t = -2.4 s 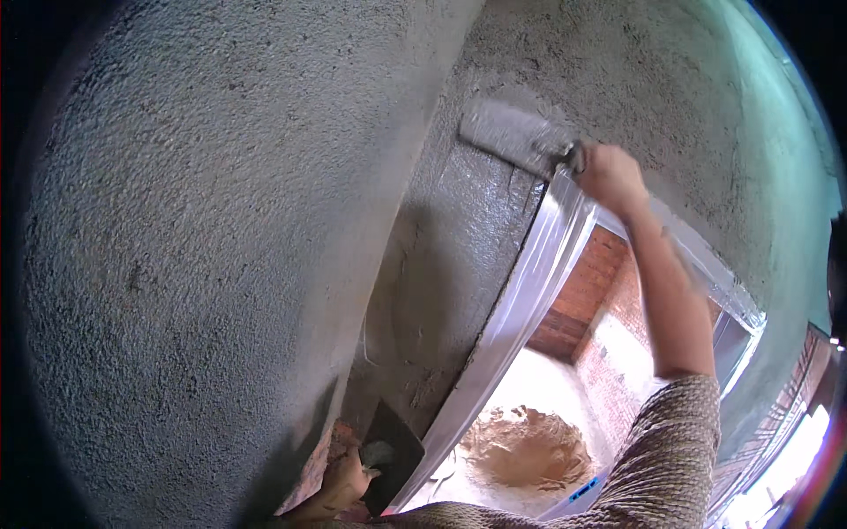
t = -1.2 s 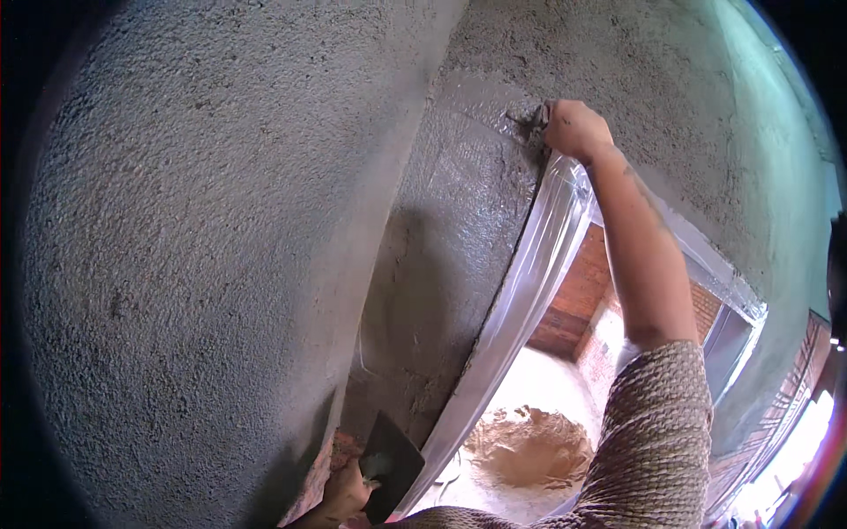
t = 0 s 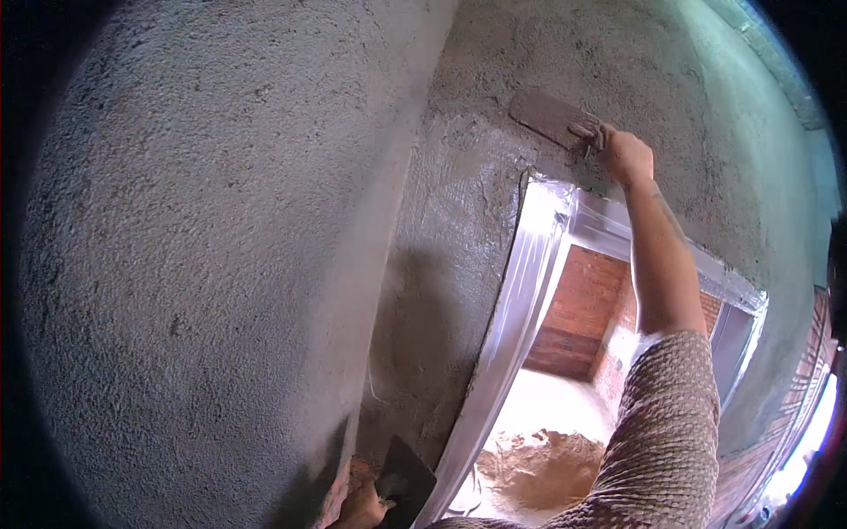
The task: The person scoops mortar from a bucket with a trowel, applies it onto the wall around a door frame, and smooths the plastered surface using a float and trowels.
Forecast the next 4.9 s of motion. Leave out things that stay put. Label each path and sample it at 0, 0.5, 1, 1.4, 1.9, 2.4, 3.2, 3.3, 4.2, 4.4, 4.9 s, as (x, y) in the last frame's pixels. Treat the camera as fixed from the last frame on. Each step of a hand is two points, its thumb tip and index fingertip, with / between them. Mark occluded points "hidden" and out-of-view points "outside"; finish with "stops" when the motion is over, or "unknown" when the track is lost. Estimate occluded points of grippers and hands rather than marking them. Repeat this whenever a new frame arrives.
long-bladed steel trowel with wooden handle: (561, 123) (584, 121) (459, 352) (500, 168) (440, 154) (487, 170) (442, 215) (447, 194) (489, 167) (491, 159) (469, 147)
rectangular plastering float: (402, 483) (402, 481) (396, 486) (381, 486) (349, 468) (344, 468) (340, 471) (340, 469) (345, 473) stops
left hand: (394, 502)/(370, 484) (393, 500)/(371, 481) (394, 493)/(371, 476) (377, 502)/(350, 483) (337, 488)/(312, 464) (335, 493)/(310, 468) (332, 491)/(312, 465) (328, 492)/(309, 467) (336, 495)/(310, 470) stops
right hand: (601, 154)/(600, 147) (616, 161)/(622, 153) (486, 404)/(478, 391) (484, 203)/(482, 211) (437, 182)/(438, 194) (467, 209)/(477, 212) (477, 239)/(463, 237) (465, 254)/(454, 250) (471, 203)/(479, 208) (468, 198)/(476, 203) (454, 188)/(461, 194)

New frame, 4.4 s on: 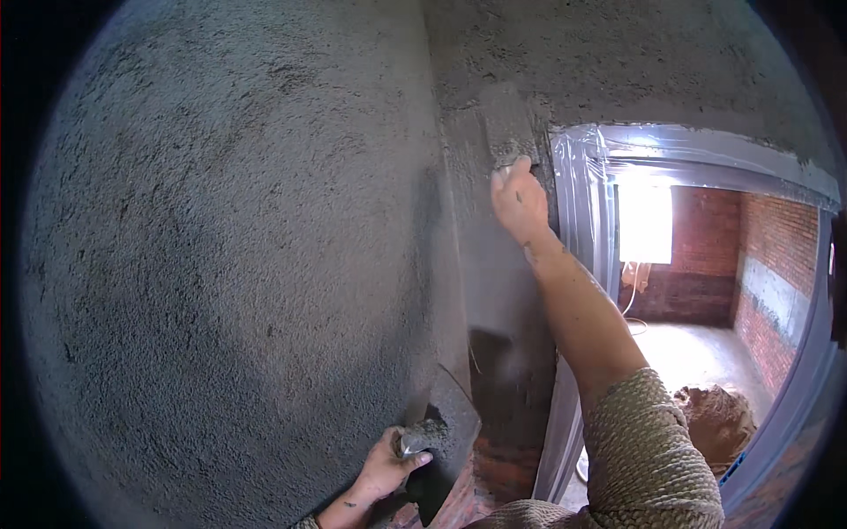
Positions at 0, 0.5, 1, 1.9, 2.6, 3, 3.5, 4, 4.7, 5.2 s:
long-bladed steel trowel with wooden handle: (507, 132) (486, 129) (490, 134) (448, 336) (395, 353) (393, 295) (252, 224) (244, 227) (238, 229) (237, 226)
rectangular plastering float: (438, 439) (439, 438) (439, 437) (465, 468) (487, 364) (494, 355) (513, 230) (515, 205) (505, 123) (512, 183)
left hand: (423, 458)/(409, 437) (425, 458)/(408, 439) (423, 459)/(408, 438) (452, 453)/(452, 427) (482, 422)/(487, 412) (440, 386)/(444, 379) (327, 317)/(316, 315) (331, 326)/(315, 328) stops
right hand: (499, 176)/(514, 176) (487, 171)/(500, 172) (496, 173)/(507, 172) (470, 413)/(480, 391) (495, 419)/(502, 390) (492, 397)/(497, 370) (501, 251)/(509, 243) (503, 219)/(510, 215) (493, 104)/(494, 122) (499, 180)/(501, 194)

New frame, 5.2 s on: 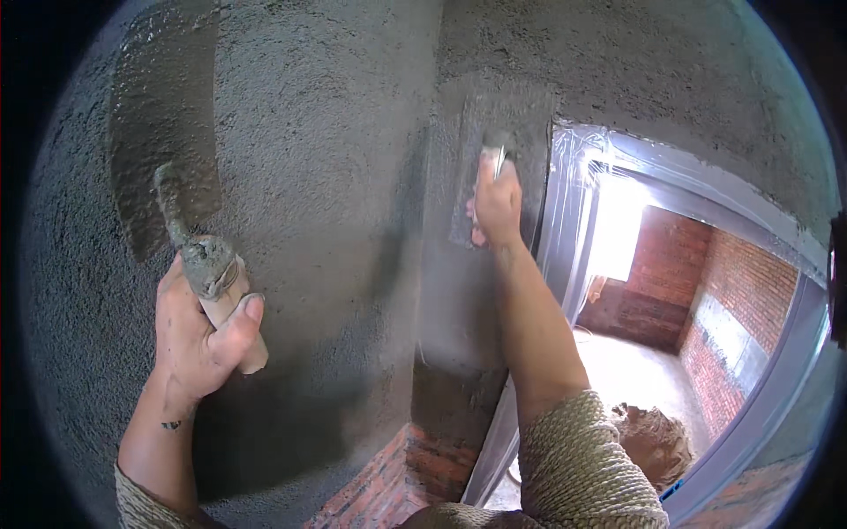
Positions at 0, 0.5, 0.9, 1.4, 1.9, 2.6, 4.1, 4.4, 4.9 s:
rectangular plastering float: (500, 168) (483, 280) (479, 150) (467, 159) (465, 187) (459, 241) (497, 157) (492, 183) (481, 268)
left hand: (256, 307)/(241, 301) (260, 300)/(243, 294) (259, 297)/(243, 293) (255, 306)/(242, 289) (254, 300)/(242, 287) stops
right hand: (486, 161)/(484, 177) (468, 286)/(472, 283) (461, 148)/(462, 160) (446, 157)/(449, 169) (442, 187)/(451, 195) (437, 241)/(446, 249) (478, 145)/(484, 159) (475, 177)/(479, 188) (464, 273)/(470, 273)

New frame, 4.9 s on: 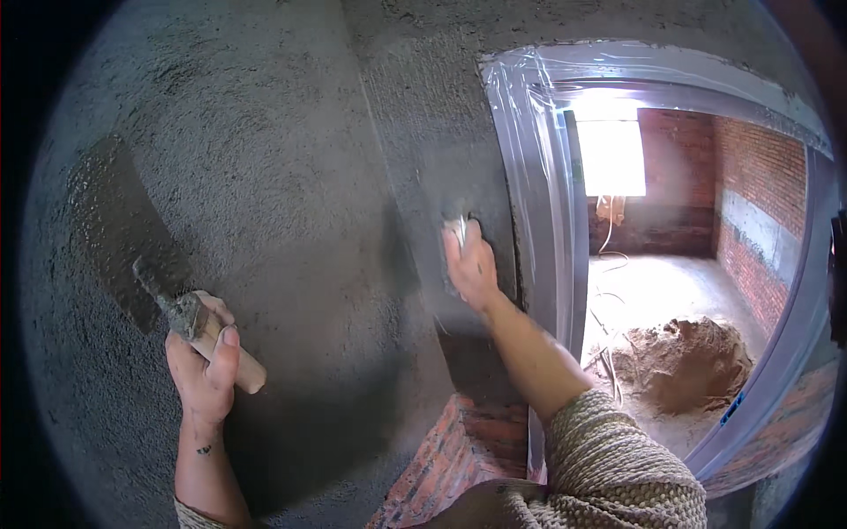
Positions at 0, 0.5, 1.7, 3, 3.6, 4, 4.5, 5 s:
rectangular plastering float: (466, 227) (472, 294) (431, 71) (461, 269) (430, 104) (444, 114) (474, 246) (470, 300)
right hand: (450, 237)/(458, 235) (460, 320)/(472, 314) (401, 57)/(417, 68) (442, 294)/(453, 285) (402, 102)/(418, 111) (417, 113)/(431, 121) (453, 252)/(464, 253) (454, 323)/(466, 309)

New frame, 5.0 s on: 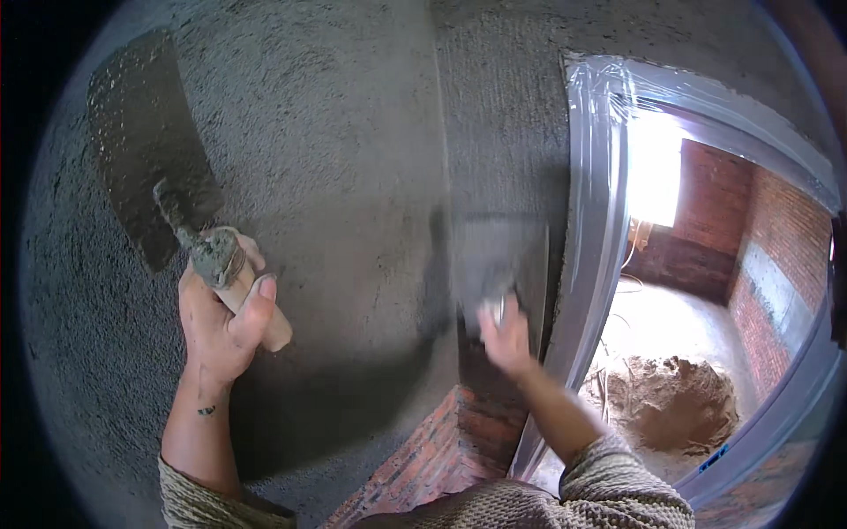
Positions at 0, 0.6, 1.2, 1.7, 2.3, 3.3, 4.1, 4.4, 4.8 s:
long-bladed steel trowel with wooden handle: (160, 179) (172, 207) (169, 203) (167, 195) (171, 204) (175, 208) (164, 201) (161, 195) (158, 191)
rectangular plastering float: (502, 295) (514, 180) (509, 243) (518, 117) (510, 332) (489, 302) (481, 211) (482, 288) (485, 343)
left hand: (268, 286)/(258, 267) (275, 287)/(260, 276) (276, 285)/(261, 268) (276, 286)/(258, 265) (272, 284)/(258, 265) (266, 294)/(258, 265) (265, 298)/(247, 293) (263, 296)/(250, 277) (262, 296)/(250, 266)
right hand: (482, 315)/(496, 303) (497, 178)/(502, 185) (489, 260)/(501, 253) (493, 113)/(506, 124) (488, 357)/(500, 351) (462, 318)/(477, 311) (453, 215)/(473, 218) (456, 300)/(478, 293) (465, 368)/(478, 357)

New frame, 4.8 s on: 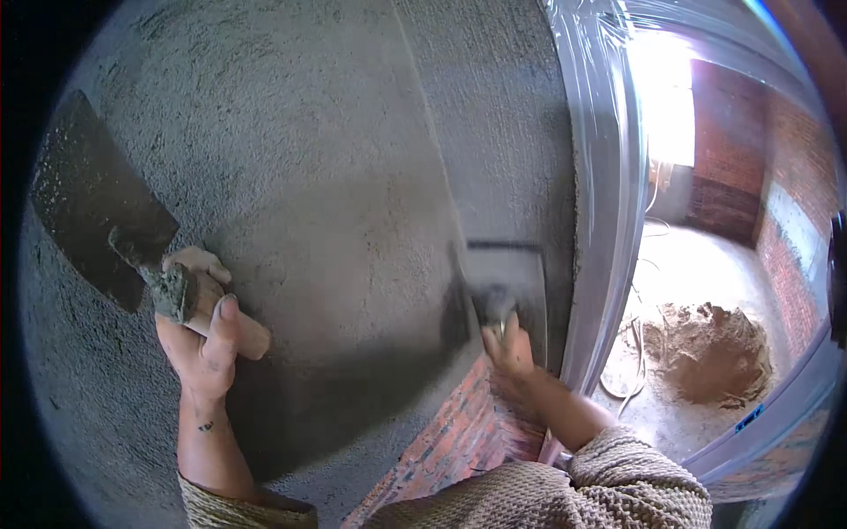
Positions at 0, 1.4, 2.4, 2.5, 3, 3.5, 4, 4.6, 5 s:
long-bladed steel trowel with wooden handle: (114, 231) (135, 253) (130, 243) (129, 246) (143, 244) (156, 254) (157, 261) (154, 274) (150, 277)
rectangular plastering float: (506, 307) (520, 259) (522, 362) (523, 350) (653, 147) (627, 301) (570, 337) (524, 226) (524, 294)
left hand: (231, 305)/(220, 276) (220, 304)/(211, 267) (222, 303)/(212, 271) (225, 305)/(215, 273) (242, 295)/(227, 271) (235, 287)/(222, 264) (240, 298)/(221, 263) (217, 303)/(208, 274) (215, 304)/(204, 276)
right hand: (487, 335)/(500, 323) (501, 283)/(507, 269) (512, 376)/(524, 364) (512, 377)/(522, 366) (636, 172)/(638, 179) (609, 336)/(629, 323) (564, 380)/(578, 363) (509, 261)/(518, 246) (509, 328)/(527, 312)

